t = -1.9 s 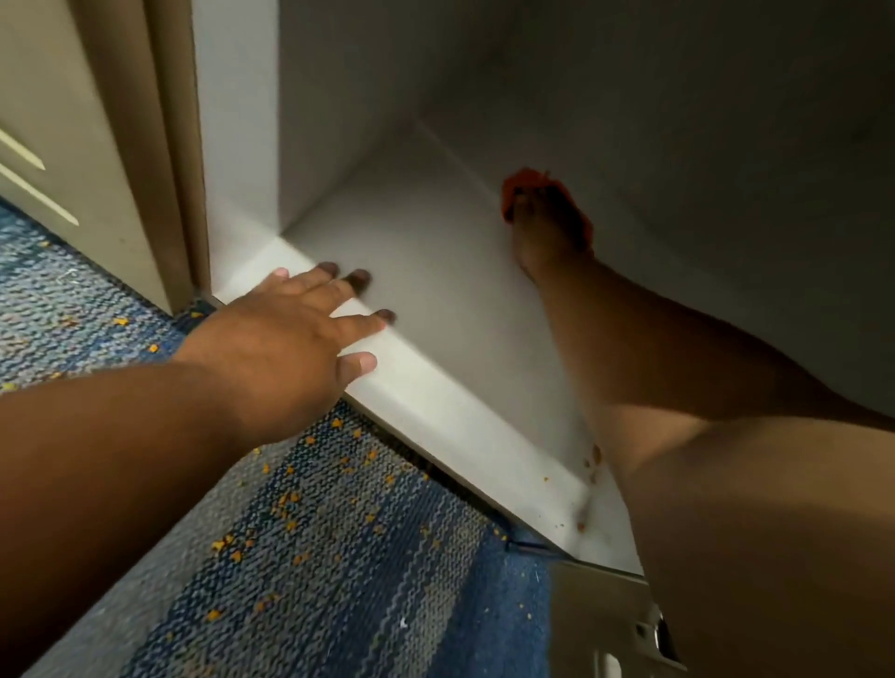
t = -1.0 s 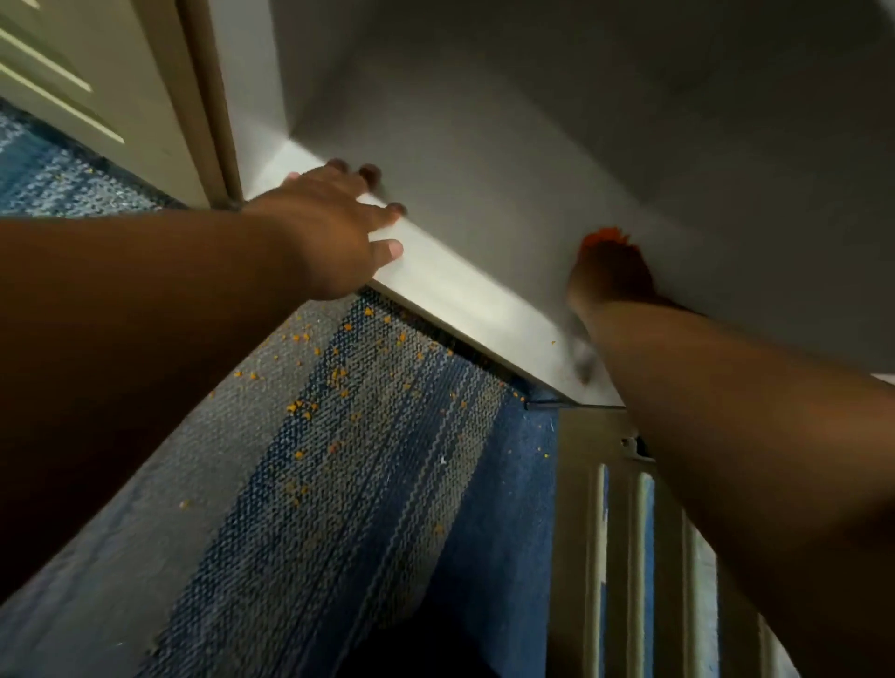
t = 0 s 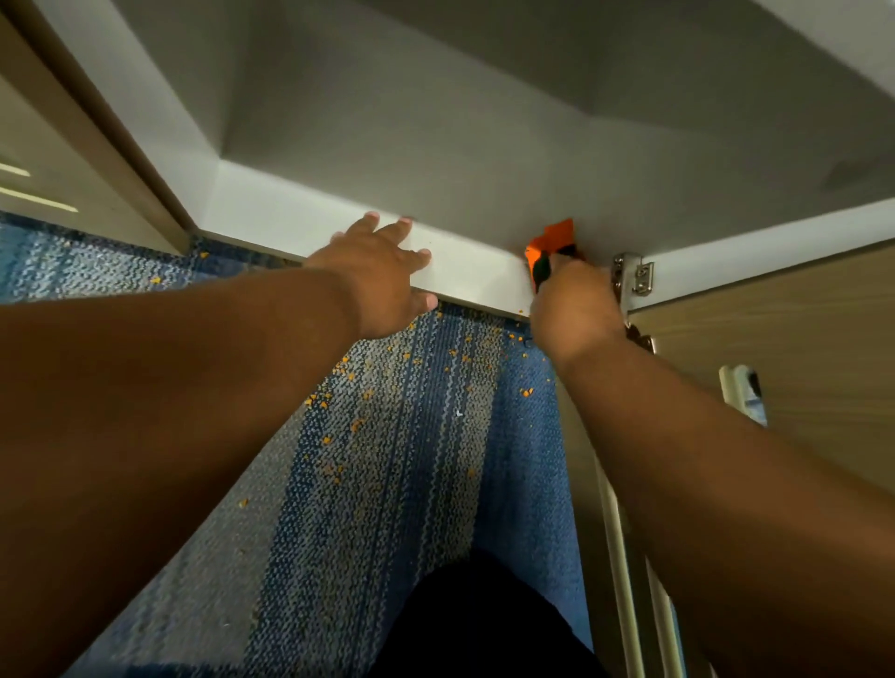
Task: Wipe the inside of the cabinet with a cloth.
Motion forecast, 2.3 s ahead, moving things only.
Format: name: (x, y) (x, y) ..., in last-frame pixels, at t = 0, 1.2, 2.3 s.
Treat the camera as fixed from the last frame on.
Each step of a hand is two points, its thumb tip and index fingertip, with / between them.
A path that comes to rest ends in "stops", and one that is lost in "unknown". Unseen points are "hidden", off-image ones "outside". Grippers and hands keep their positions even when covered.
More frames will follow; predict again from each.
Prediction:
orange and black cloth: (554, 252) (531, 198) (443, 244)
left hand: (435, 294)/(427, 240) (357, 268)/(364, 240) (248, 274)/(262, 242)
right hand: (564, 295)/(558, 280) (543, 240)/(535, 195) (445, 224)/(432, 213)

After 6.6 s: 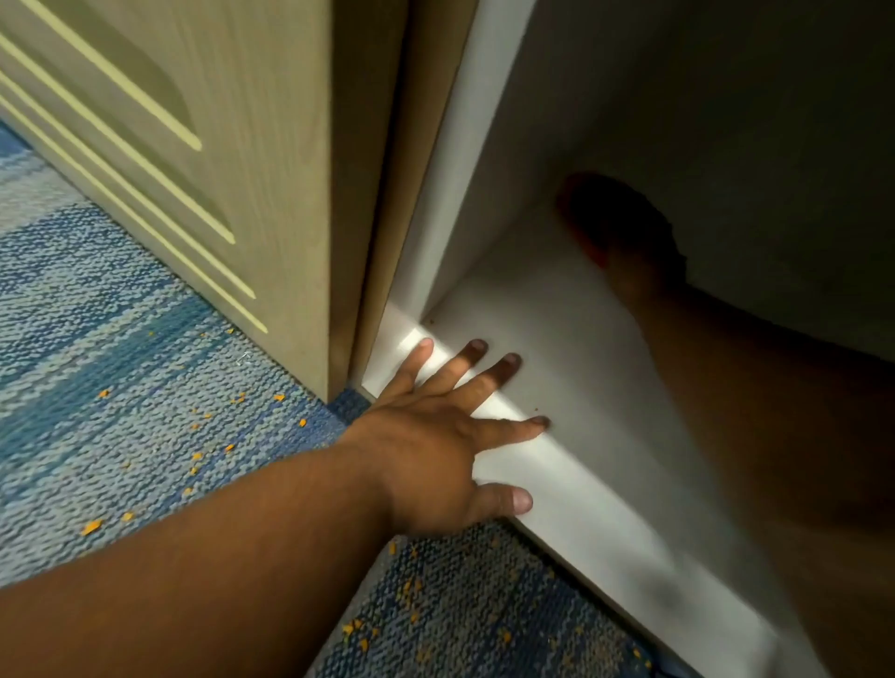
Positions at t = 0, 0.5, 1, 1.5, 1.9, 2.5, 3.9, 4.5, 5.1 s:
orange and black cloth: hidden (572, 276) (526, 514) (744, 468) (741, 455) (601, 408) (580, 228) (440, 382) outside
left hand: (538, 487)/(561, 398) (328, 520)/(340, 478) (393, 496)/(433, 427) (422, 490)/(462, 423) (400, 412)/(421, 407) (354, 453)/(391, 420) (444, 454)/(439, 442) (346, 554)/(329, 527) outside

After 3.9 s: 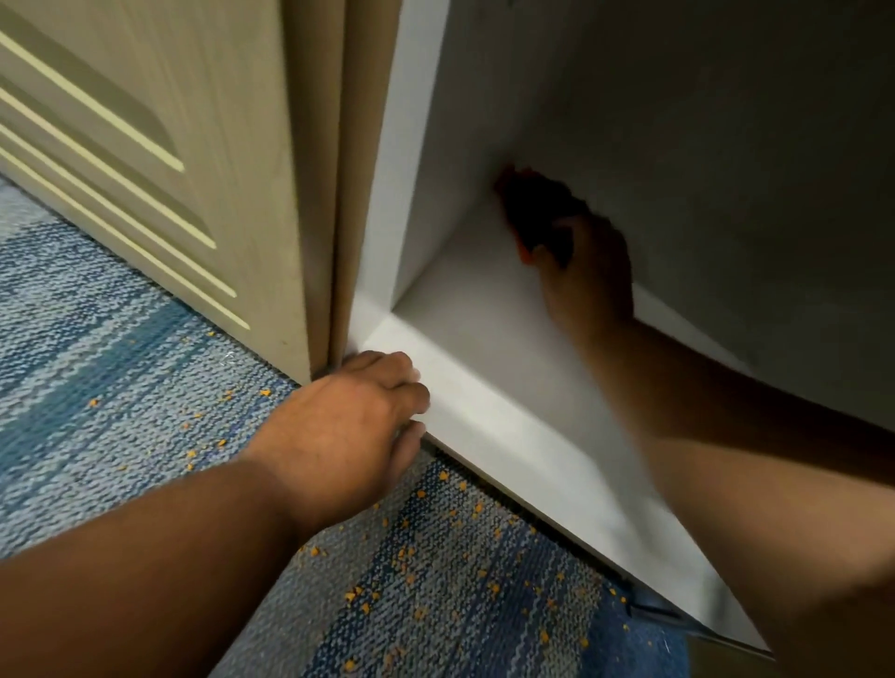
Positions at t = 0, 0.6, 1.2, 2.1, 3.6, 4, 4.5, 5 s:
orange and black cloth: (534, 212) (416, 358) outside outside hidden hidden hidden hidden
left hand: (422, 426)/(418, 418) (340, 518)/(324, 502) outside/(496, 595) (791, 197)/outside unknown
right hand: (541, 246)/(559, 225) (398, 410)/(385, 360) outside outside unknown

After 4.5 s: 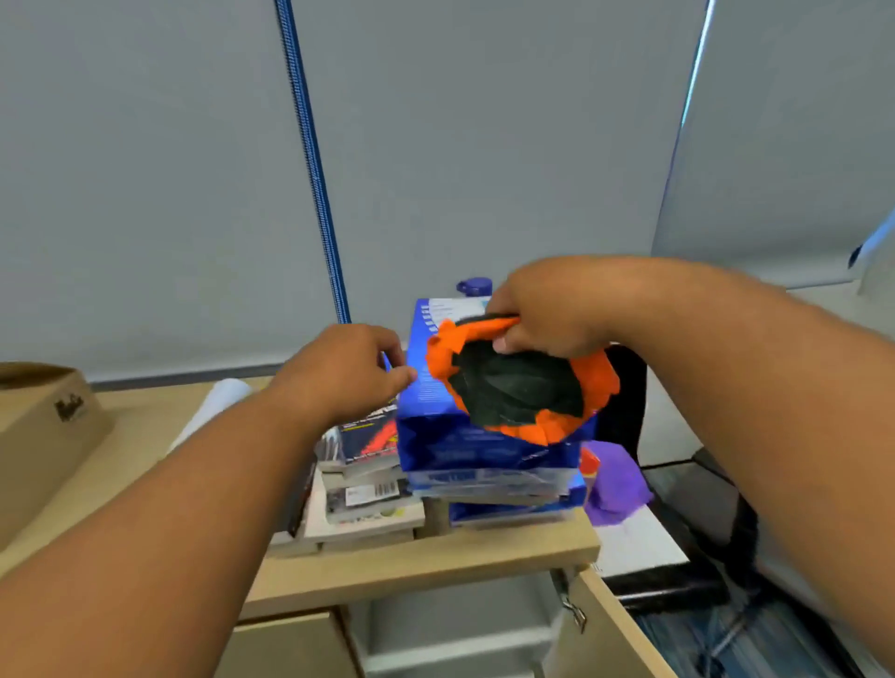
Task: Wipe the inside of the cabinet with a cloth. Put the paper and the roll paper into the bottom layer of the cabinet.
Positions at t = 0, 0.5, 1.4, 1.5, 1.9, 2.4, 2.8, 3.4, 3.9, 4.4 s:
orange and black cloth: (520, 380) (388, 346) (398, 389) (407, 387) (407, 387) hidden hidden hidden hidden hidden
blue and white ream of copy paper: (445, 366) (445, 366) (445, 366) (445, 366) (445, 366) (480, 362) (486, 368) (427, 388) (451, 194) (480, 261)
left hand: (414, 372)/(400, 374) (336, 416)/(339, 401) (356, 415)/(365, 389) (357, 416)/(363, 391) (354, 403)/(361, 397) (452, 341)/(435, 336) (444, 348)/(441, 347) (384, 367)/(384, 373) (401, 256)/(375, 215) (439, 288)/(418, 266)
right hand: (489, 345)/(493, 341) (358, 319)/(372, 318) (384, 364)/(390, 369) (381, 376)/(390, 377) (350, 424)/(367, 410) (499, 352)/(548, 347) (512, 355)/(560, 366) (455, 369)/(497, 379) (501, 225)/(519, 226) (514, 300)/(543, 292)

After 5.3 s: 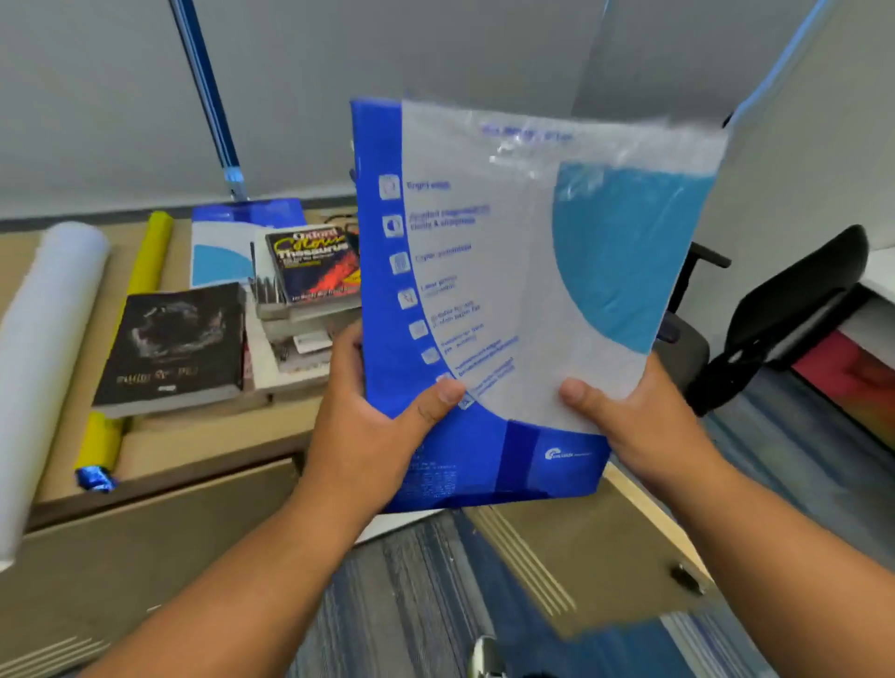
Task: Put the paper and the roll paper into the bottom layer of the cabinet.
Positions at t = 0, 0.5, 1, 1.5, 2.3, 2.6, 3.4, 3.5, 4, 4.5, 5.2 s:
blue and white ream of copy paper: (517, 308) (506, 550) (485, 606) (490, 604) (485, 595) (496, 588) (461, 612) (462, 607) (477, 603) (479, 640) (456, 602)
left hand: (455, 392)/(403, 329) (492, 612)/(474, 565) (474, 675)/(436, 625) (487, 677)/(448, 639) (478, 664)/(439, 612) (504, 657)/(454, 611) outside/(428, 645) outside/(428, 638) outside/(448, 639) outside outside/(428, 669)
right hand: (562, 382)/(574, 320) (555, 587)/(547, 550) (519, 652)/(515, 606) (525, 650)/(515, 602) (529, 638)/(520, 593) (543, 631)/(533, 586) (500, 661)/(491, 627) (500, 656)/(492, 625) (514, 666)/(509, 620) outside/(519, 668) (508, 677)/(504, 629)

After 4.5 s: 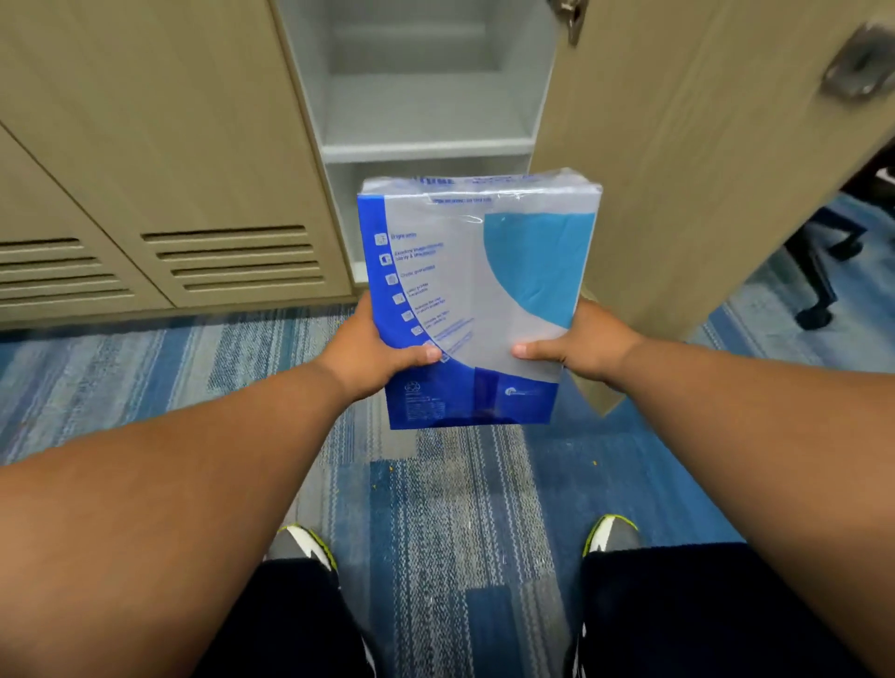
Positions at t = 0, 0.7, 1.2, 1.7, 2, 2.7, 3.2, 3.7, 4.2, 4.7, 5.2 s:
blue and white ream of copy paper: (475, 302) (440, 157) (427, 235) (417, 256) (416, 269) (405, 244) (395, 221) stops
left hand: (440, 358)/(409, 294) (391, 224)/(362, 150) (399, 279)/(380, 240) (404, 272)/(387, 269) (404, 276)/(394, 287) (388, 293)/(363, 292) (389, 267)/(377, 252) (374, 273)/(380, 245) (376, 260)/(375, 257) (378, 267)/(386, 253) (359, 236)/(376, 215)
right hand: (507, 350)/(519, 311) (484, 213)/(495, 173) (459, 274)/(471, 251) (440, 281)/(453, 276) (431, 275)/(450, 291) (439, 284)/(443, 289) (419, 256)/(430, 256) (416, 240)/(427, 244) (415, 235)/(425, 247) (432, 258)/(436, 267) (435, 225)/(438, 234)

